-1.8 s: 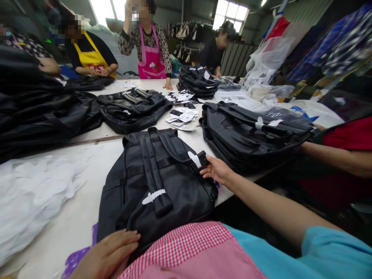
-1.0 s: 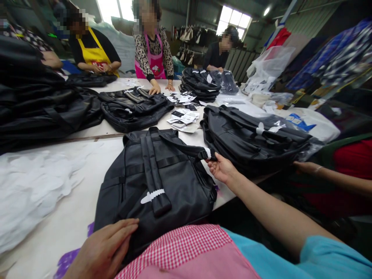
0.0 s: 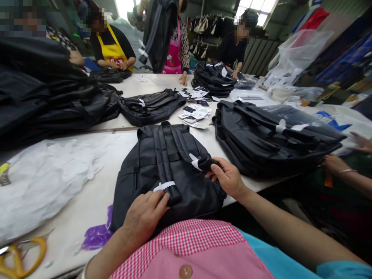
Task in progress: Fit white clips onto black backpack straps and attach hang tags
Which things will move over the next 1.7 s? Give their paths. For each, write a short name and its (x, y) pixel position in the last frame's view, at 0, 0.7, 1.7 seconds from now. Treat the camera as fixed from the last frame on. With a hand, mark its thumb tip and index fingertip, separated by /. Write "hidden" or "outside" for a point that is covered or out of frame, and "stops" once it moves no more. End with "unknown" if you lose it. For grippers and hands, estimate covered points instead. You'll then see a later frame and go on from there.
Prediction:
left hand: (167, 206)/(169, 196) (147, 181)/(142, 167) (115, 169)/(115, 165)
right hand: (211, 167)/(208, 161) (211, 164)/(206, 163) (202, 179)/(200, 171)

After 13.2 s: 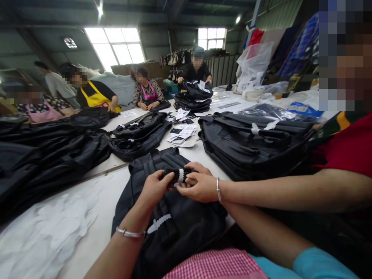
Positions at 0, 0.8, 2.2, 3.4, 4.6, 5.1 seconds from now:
black backpack: (167, 213) (169, 205) (204, 148) (201, 162) (163, 213) (169, 169)
left hand: (175, 175)/(173, 177) (174, 150)/(174, 162) (252, 124)/(244, 128) (247, 137)/(254, 131) (155, 195)/(159, 192) unknown

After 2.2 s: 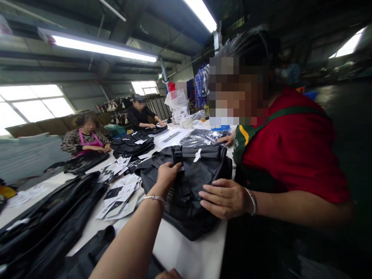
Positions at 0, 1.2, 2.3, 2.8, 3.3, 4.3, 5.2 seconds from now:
black backpack: (108, 260) outside hidden outside outside hidden hidden
left hand: (182, 164)/(179, 169) (178, 186)/(182, 175) outside unknown
right hand: (212, 209)/(202, 212) (177, 245)/(167, 245) outside (110, 267)/outside outside (114, 263)/(115, 260) outside

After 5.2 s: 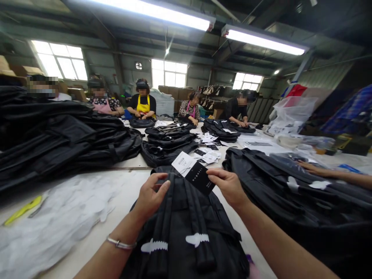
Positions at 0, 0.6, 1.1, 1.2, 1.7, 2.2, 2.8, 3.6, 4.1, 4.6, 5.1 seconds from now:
black backpack: (185, 231) (185, 231) (185, 231) (185, 231) (185, 231) (185, 231) (185, 231) (179, 211) (178, 209) (177, 207) (180, 202)
black and white hang tags: (194, 173) (196, 200) (200, 190) (202, 189) (191, 217) (197, 248) (205, 232) (200, 208) (194, 204) (179, 198) (182, 195)
left hand: (170, 185)/(169, 177) (185, 200)/(184, 198) (181, 185)/(181, 183) (179, 189)/(180, 188) (187, 190)/(187, 187) (186, 189)/(192, 188) (178, 183)/(178, 188) (176, 167)/(174, 166) (181, 165)/(180, 167) (178, 171)/(183, 169) (178, 175)/(182, 176)
right hand: (209, 176)/(207, 172) (209, 207)/(201, 203) (218, 202)/(210, 195) (220, 202)/(212, 195) (208, 214)/(206, 206) (183, 211)/(179, 205) (187, 200)/(187, 207) (191, 188)/(189, 193) (185, 182)/(184, 185) (178, 174)/(177, 174) (181, 175)/(179, 176)

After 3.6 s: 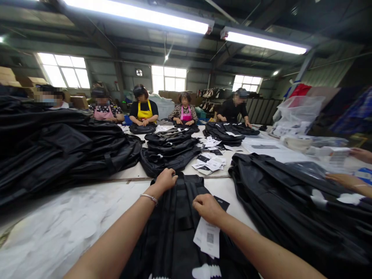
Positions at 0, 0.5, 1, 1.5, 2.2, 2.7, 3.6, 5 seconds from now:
black backpack: (183, 236) (182, 234) (181, 237) (184, 232) (190, 230) (200, 274) stops
black and white hang tags: (208, 232) (201, 225) (183, 216) (186, 213) (191, 204) (208, 198) (189, 201) (190, 195)
left hand: (179, 177)/(176, 176) (184, 175)/(183, 177) (180, 183)/(186, 180) (181, 187)/(185, 188) (180, 179)/(183, 181) (172, 173)/(173, 174) (181, 225)/(190, 213) (160, 261)/(168, 241)
right hand: (196, 204)/(194, 210) (189, 196)/(188, 200) (181, 186)/(180, 187) (185, 187)/(182, 188) (186, 186)/(185, 188) (203, 191)/(196, 182) (189, 196)/(190, 192) (227, 187)/(224, 178)

